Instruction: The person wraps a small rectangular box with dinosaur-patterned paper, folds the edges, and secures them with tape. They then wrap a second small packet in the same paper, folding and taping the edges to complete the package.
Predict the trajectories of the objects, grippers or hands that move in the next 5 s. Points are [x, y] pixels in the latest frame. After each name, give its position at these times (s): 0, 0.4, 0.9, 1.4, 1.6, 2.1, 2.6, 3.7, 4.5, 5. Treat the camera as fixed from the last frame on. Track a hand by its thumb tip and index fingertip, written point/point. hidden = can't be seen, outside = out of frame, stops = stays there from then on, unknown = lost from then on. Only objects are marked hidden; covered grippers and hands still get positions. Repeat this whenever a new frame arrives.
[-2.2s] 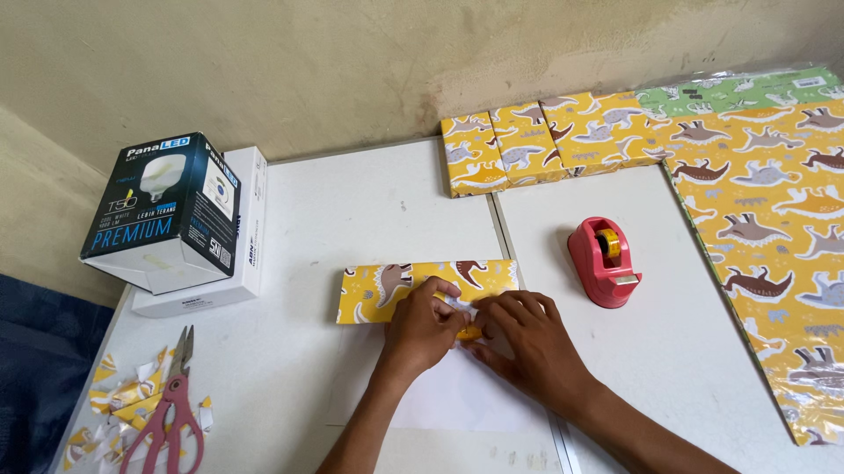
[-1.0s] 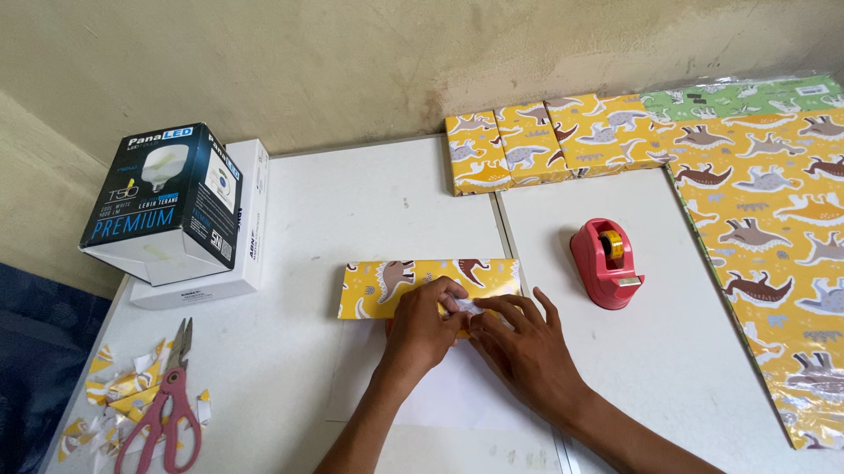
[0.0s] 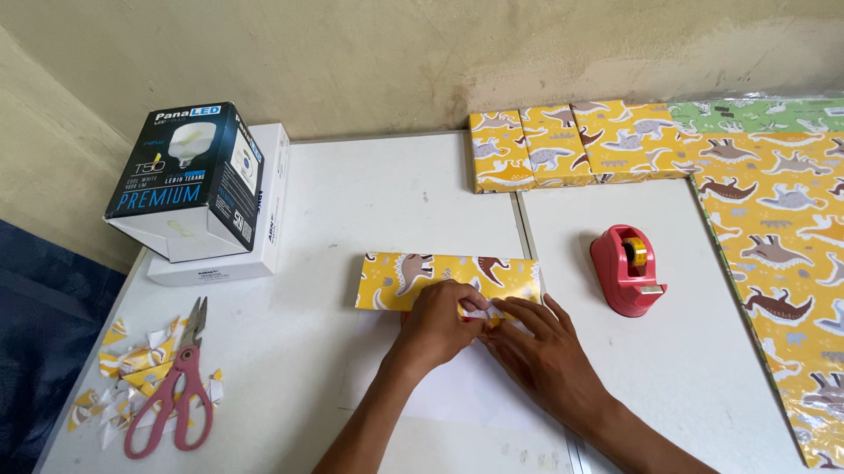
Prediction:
piece of clear tape: hidden hidden hidden hidden hidden hidden hidden hidden [652, 306] [629, 325]
left hand: [482, 321]/[482, 308] [482, 328]/[481, 309] [482, 339]/[482, 311] [473, 340]/[478, 305] [437, 324]/[443, 280] [434, 304]/[442, 271] [511, 323]/[515, 308] [645, 307]/[641, 287] [645, 308]/[636, 288] [592, 282]/[601, 269]
right hand: [496, 354]/[489, 329] [490, 357]/[495, 325] [494, 355]/[488, 312] [495, 352]/[493, 319] [494, 346]/[492, 324] [508, 323]/[499, 304] [671, 266]/[674, 260] [674, 303]/[660, 305] [659, 308]/[644, 311] [630, 337]/[624, 346]

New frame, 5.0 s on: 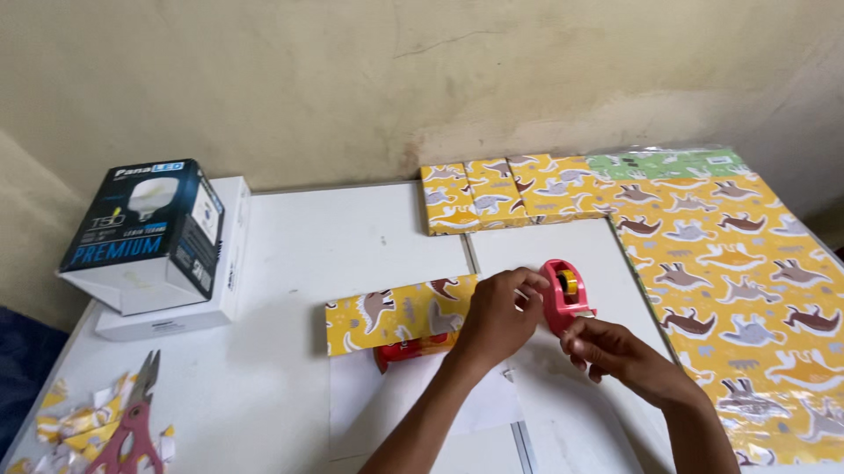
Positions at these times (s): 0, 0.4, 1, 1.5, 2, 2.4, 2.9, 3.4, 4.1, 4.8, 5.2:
red and orange snack packet: [418, 349] [418, 349] [418, 349] [408, 341] [404, 344] [404, 344] [407, 342] [414, 340] [410, 337] [426, 336] [431, 332]
piece of clear tape: [568, 334] [427, 325] [421, 330] [399, 326] [400, 336] [401, 329] hidden hidden hidden hidden hidden
left hand: [533, 297]/[539, 285] [417, 308]/[420, 316] [418, 323]/[416, 326] [387, 319]/[387, 321] [396, 327]/[395, 331] [395, 326]/[396, 330] [396, 327]/[396, 329] [398, 329]/[386, 315] [393, 332]/[378, 314] [417, 346]/[415, 312] [423, 348]/[434, 321]
right hand: [569, 344]/[567, 354] [441, 336]/[434, 340] [427, 339]/[421, 338] [412, 354]/[407, 328] [414, 349]/[403, 330] [413, 348]/[405, 330] [411, 347]/[406, 329] [411, 348]/[407, 329] [405, 353]/[405, 335] [456, 343]/[458, 313] [455, 435]/[435, 402]

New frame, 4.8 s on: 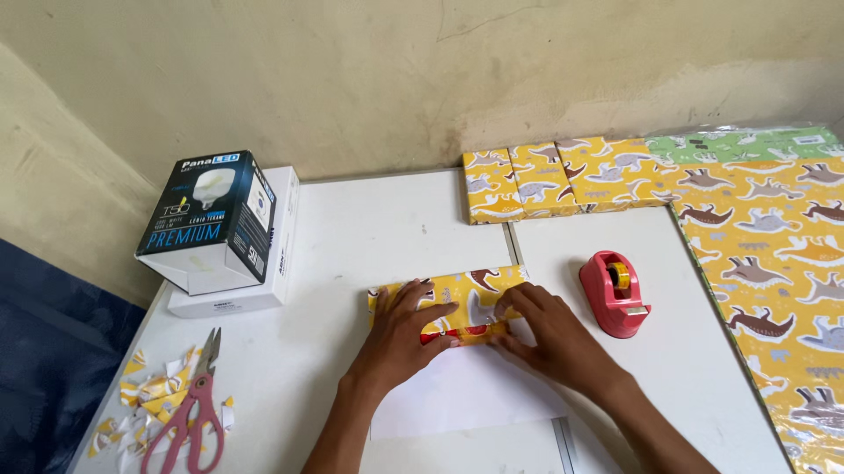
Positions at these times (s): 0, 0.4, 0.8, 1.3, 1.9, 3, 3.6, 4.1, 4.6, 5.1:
left hand: [454, 344]/[453, 310] [460, 348]/[473, 320] [456, 350]/[459, 339] [452, 421]/[451, 389] [427, 342]/[412, 303] [392, 311]/[382, 285] [436, 331]/[419, 281] [450, 350]/[461, 316] [446, 348]/[462, 318] [454, 340]/[454, 314]
right hand: [494, 346]/[498, 315] [491, 440]/[471, 404] [493, 434]/[472, 411] [488, 403]/[478, 391] [513, 311]/[505, 294] [513, 312]/[511, 305] [508, 315]/[518, 299] [509, 314]/[506, 288] [491, 301]/[475, 266] [462, 302]/[447, 269]

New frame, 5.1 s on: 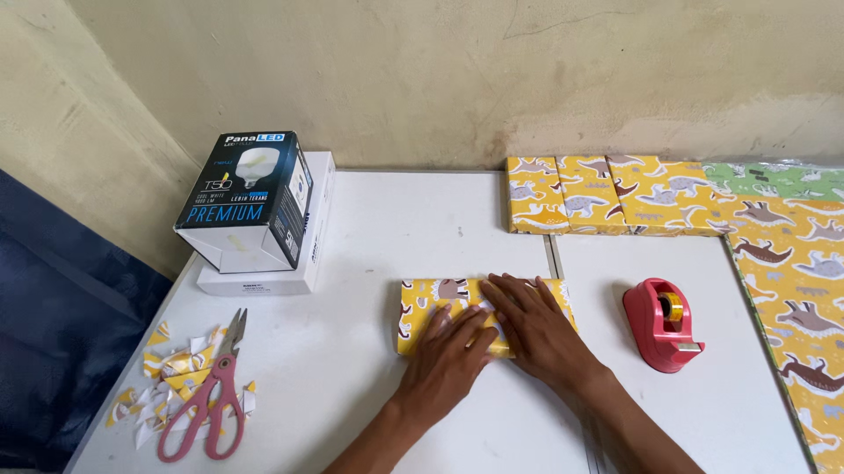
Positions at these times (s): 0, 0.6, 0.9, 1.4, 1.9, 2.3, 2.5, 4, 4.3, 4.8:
yellow dinosaur wrapping paper sheet: [484, 317] [486, 318] [485, 318] [485, 316] [478, 334] [472, 349] [469, 347] [460, 373] stops
left hand: [489, 358]/[491, 330] [473, 336]/[471, 308] [481, 341]/[470, 305] [492, 355]/[472, 308] [473, 341]/[449, 293] [456, 347]/[441, 316] [455, 344]/[439, 308] [462, 361]/[404, 297] [461, 361]/[466, 311] [461, 362]/[477, 328]
right hand: [500, 319]/[488, 283] [499, 319]/[486, 281] [497, 317]/[485, 281] [496, 316]/[486, 286] [495, 332]/[480, 294] [488, 336]/[469, 308] [490, 340]/[470, 307] [472, 357]/[485, 338] [471, 352]/[474, 337] [513, 370]/[518, 362]

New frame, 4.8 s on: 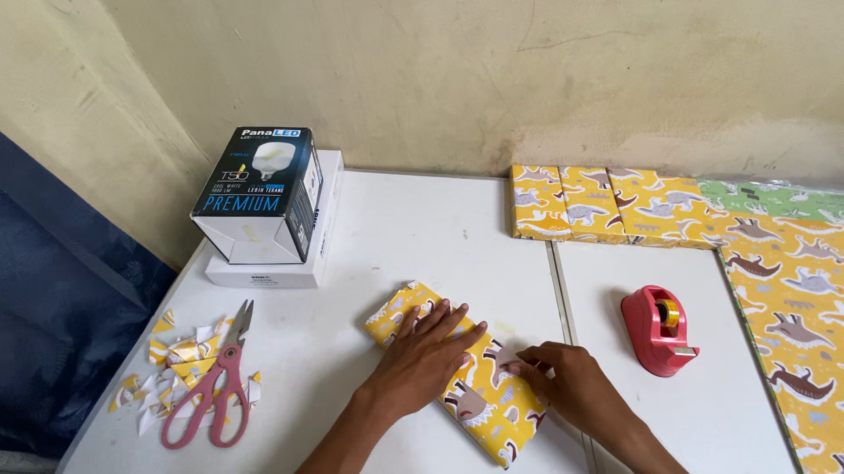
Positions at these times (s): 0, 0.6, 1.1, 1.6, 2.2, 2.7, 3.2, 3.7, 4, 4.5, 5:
yellow dinosaur wrapping paper sheet: [459, 369] [455, 363] [456, 335] [476, 331] [475, 330] [476, 332] [484, 334] [481, 334] [482, 333] [489, 337] [490, 337]
left hand: [464, 360]/[480, 327] [460, 351]/[470, 316] [455, 333]/[451, 306] [452, 355]/[434, 322] [400, 298]/[397, 292] [387, 290]/[385, 284] [461, 334]/[450, 291] [486, 375]/[479, 328] [492, 373]/[485, 329] [498, 375]/[496, 332] [494, 380]/[501, 343]
right hand: [515, 369]/[519, 362] [571, 390]/[581, 381] [463, 377]/[462, 323] [489, 366]/[482, 315] [490, 364]/[483, 314] [491, 365]/[484, 316] [493, 367]/[485, 318] [503, 370]/[496, 323] [667, 330]/[663, 313] [672, 344]/[670, 349] [698, 358]/[686, 349]

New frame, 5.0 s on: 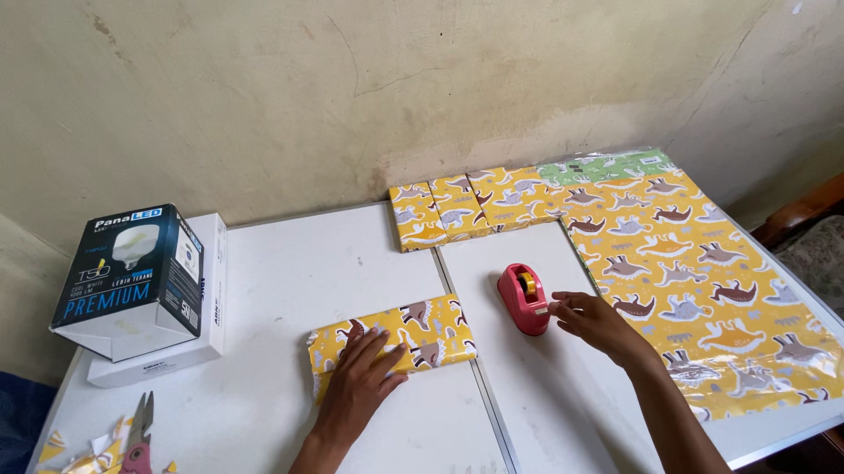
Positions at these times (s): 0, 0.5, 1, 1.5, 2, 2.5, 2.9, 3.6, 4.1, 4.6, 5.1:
piece of clear tape: hidden hidden hidden [541, 319] [535, 336] [452, 349] [409, 353] [403, 355] [404, 356] [411, 358] [398, 351]
right hand: [555, 304]/[551, 300] [556, 314]/[545, 315] [558, 317]/[544, 325] [555, 320]/[542, 327] [543, 327]/[531, 334] [462, 357]/[456, 362] [415, 355]/[413, 356] [409, 355]/[428, 366] [410, 355]/[430, 366] [415, 364]/[433, 365] [412, 395]/[396, 355]

